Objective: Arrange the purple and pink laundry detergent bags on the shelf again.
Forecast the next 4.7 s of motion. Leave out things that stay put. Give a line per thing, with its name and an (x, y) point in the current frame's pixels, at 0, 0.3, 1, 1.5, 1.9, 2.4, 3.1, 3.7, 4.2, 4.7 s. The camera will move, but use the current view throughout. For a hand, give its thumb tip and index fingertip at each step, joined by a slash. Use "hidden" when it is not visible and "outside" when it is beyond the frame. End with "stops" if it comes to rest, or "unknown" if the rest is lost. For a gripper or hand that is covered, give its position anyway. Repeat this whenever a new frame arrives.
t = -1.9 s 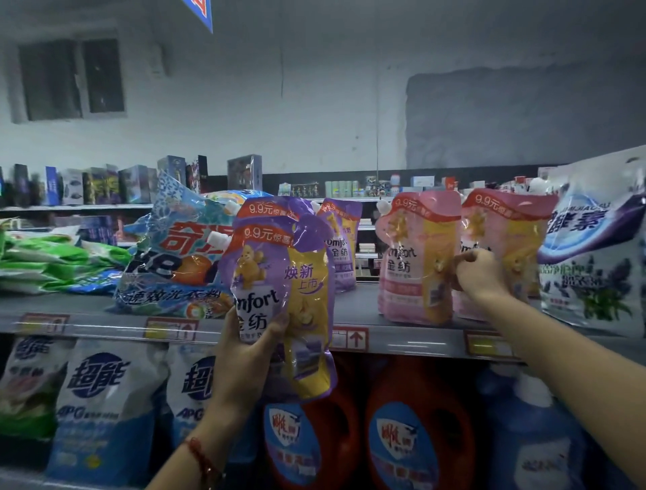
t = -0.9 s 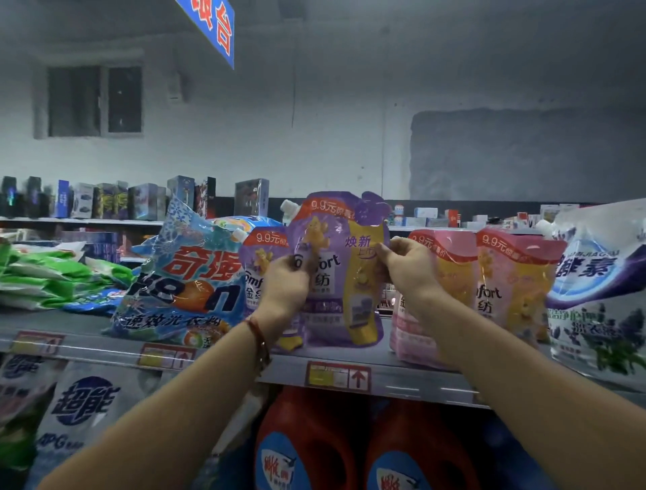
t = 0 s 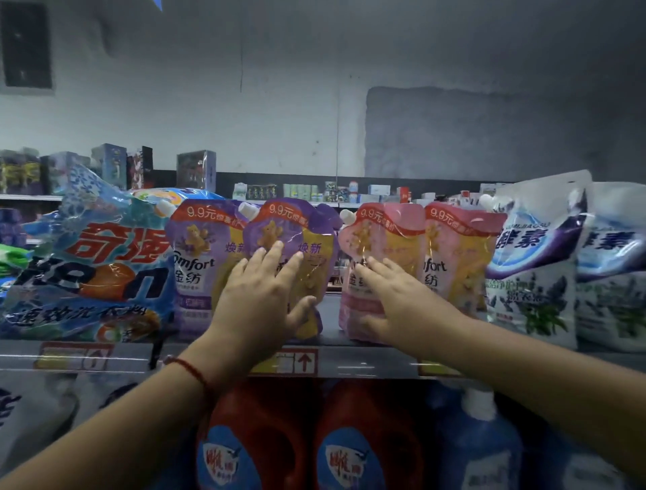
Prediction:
purple Comfort pouch: (290, 265) (290, 265) (290, 265) (290, 265) (290, 265) (290, 265) (290, 265) (302, 272) (303, 269) (310, 266)
pink Comfort pouch: (382, 268) (382, 268) (382, 268) (382, 268) (382, 268) (391, 278) (400, 277) (406, 270) (393, 268) (393, 268)
pink Comfort pouch: (459, 265) (459, 265) (454, 280) (475, 280) (471, 276) (476, 274) stops
left hand: (314, 298)/(295, 253) (403, 316)/(377, 263) (449, 237)/(449, 204) (466, 207)/(458, 215) (469, 210)/(462, 215) (418, 224)/(392, 218) (422, 216)/(404, 212) (313, 212)/(305, 203) (310, 190)/(308, 199) (241, 210)/(234, 214)
right hand: (356, 312)/(353, 254) (424, 329)/(421, 272) (467, 237)/(463, 237) (504, 223)/(494, 227) (503, 219)/(499, 226) (439, 287)/(433, 273) (433, 300)/(428, 287) (380, 338)/(376, 302) (325, 290)/(325, 293) (289, 314)/(325, 263)

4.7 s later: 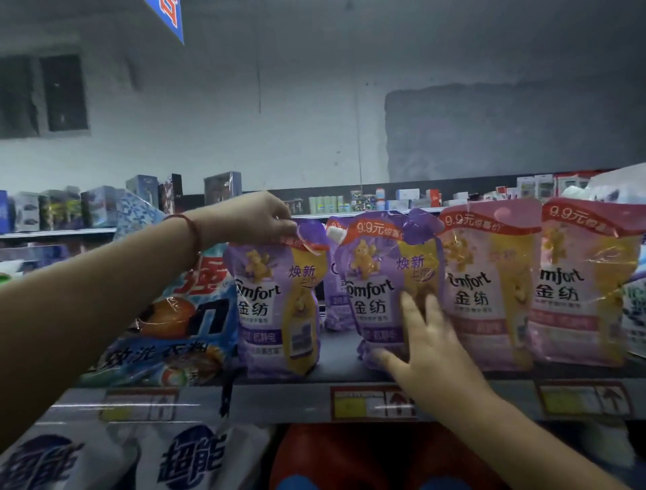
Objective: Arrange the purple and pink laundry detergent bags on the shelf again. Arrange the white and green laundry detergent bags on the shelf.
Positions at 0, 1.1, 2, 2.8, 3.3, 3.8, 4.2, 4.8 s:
purple Comfort pouch: (392, 288) (369, 294) stops
purple Comfort pouch: (280, 300) (258, 296) stops
left hand: (300, 229)/(291, 233) (520, 331)/(480, 270) outside outside outside outside outside outside
right hand: (372, 348)/(405, 282) (573, 336)/(550, 274) outside outside outside outside outside outside

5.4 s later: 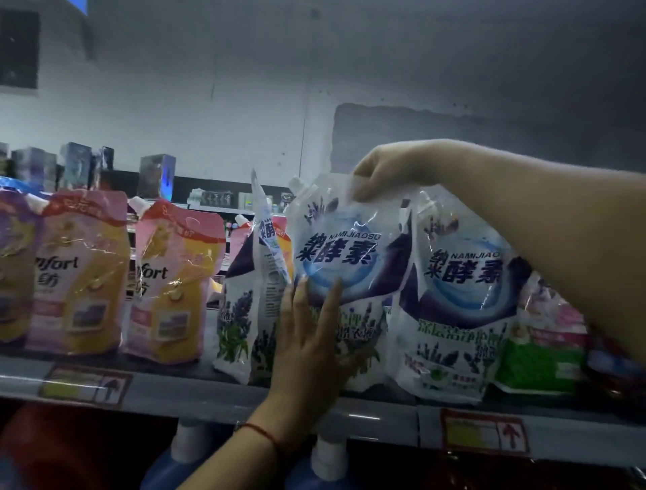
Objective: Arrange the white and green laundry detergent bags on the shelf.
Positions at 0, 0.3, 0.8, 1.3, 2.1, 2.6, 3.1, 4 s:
white lavender-print detergent pouch: (252, 293) (252, 293) (252, 293) (252, 293) (252, 293) (262, 284) (266, 281) (247, 270)
left hand: (367, 349)/(336, 279) (378, 358)/(359, 280) (384, 358)/(366, 279) (380, 373)/(370, 287) (332, 357)/(315, 297) unknown
right hand: (353, 201)/(343, 206) (346, 209)/(355, 197) (394, 204)/(374, 195) (350, 221)/(349, 175) (348, 334)/(351, 253) (223, 132)/(261, 173) (247, 202)/(253, 196) (249, 199)/(269, 158)

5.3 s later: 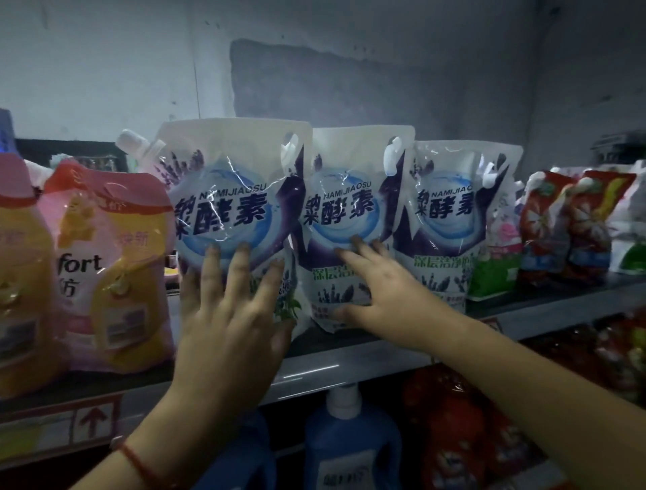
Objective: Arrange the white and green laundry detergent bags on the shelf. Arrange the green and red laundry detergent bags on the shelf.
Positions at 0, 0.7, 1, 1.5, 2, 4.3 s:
green and white rose-print pouch: (515, 234) (515, 234) (526, 223) (545, 222) (624, 212) outside
left hand: (288, 322)/(269, 259) (563, 297)/(535, 251) (533, 282)/(508, 244) (551, 278)/(515, 237) (610, 244)/(569, 244) outside
right hand: (328, 305)/(333, 236) (568, 282)/(547, 267) (529, 243)/(535, 255) (554, 217)/(556, 234) outside outside

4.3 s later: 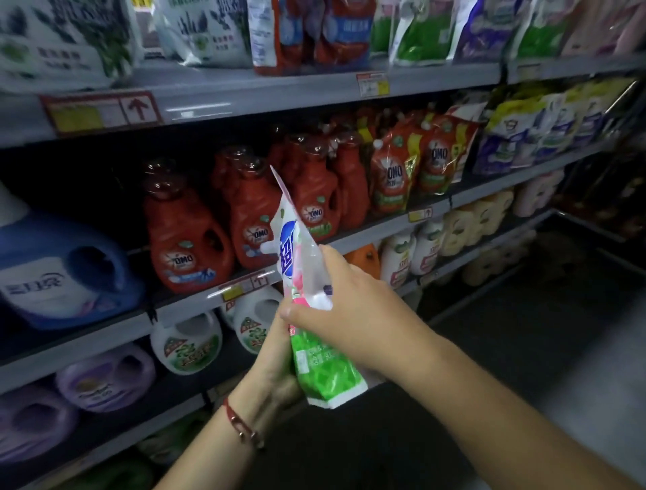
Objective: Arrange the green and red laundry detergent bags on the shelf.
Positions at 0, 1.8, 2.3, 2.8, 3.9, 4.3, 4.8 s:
green and white rose-print pouch: (313, 298) hidden hidden hidden outside outside outside
red OMO pouch: (346, 30) outside hidden hidden outside stops
right hand: (281, 306)/(306, 254) outside unknown

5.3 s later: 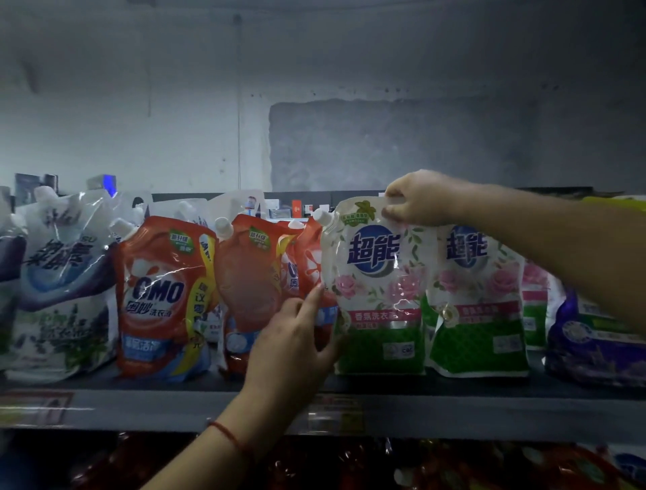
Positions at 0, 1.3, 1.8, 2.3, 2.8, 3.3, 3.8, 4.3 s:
green and white rose-print pouch: (378, 285) (374, 300) stops
red OMO pouch: (167, 298) (167, 298) (163, 297) (160, 295) (159, 297) (164, 276) stops
red OMO pouch: (252, 288) (273, 293) (266, 300) stops
right hand: (379, 211)/(387, 211) (280, 229)/(286, 230) unknown

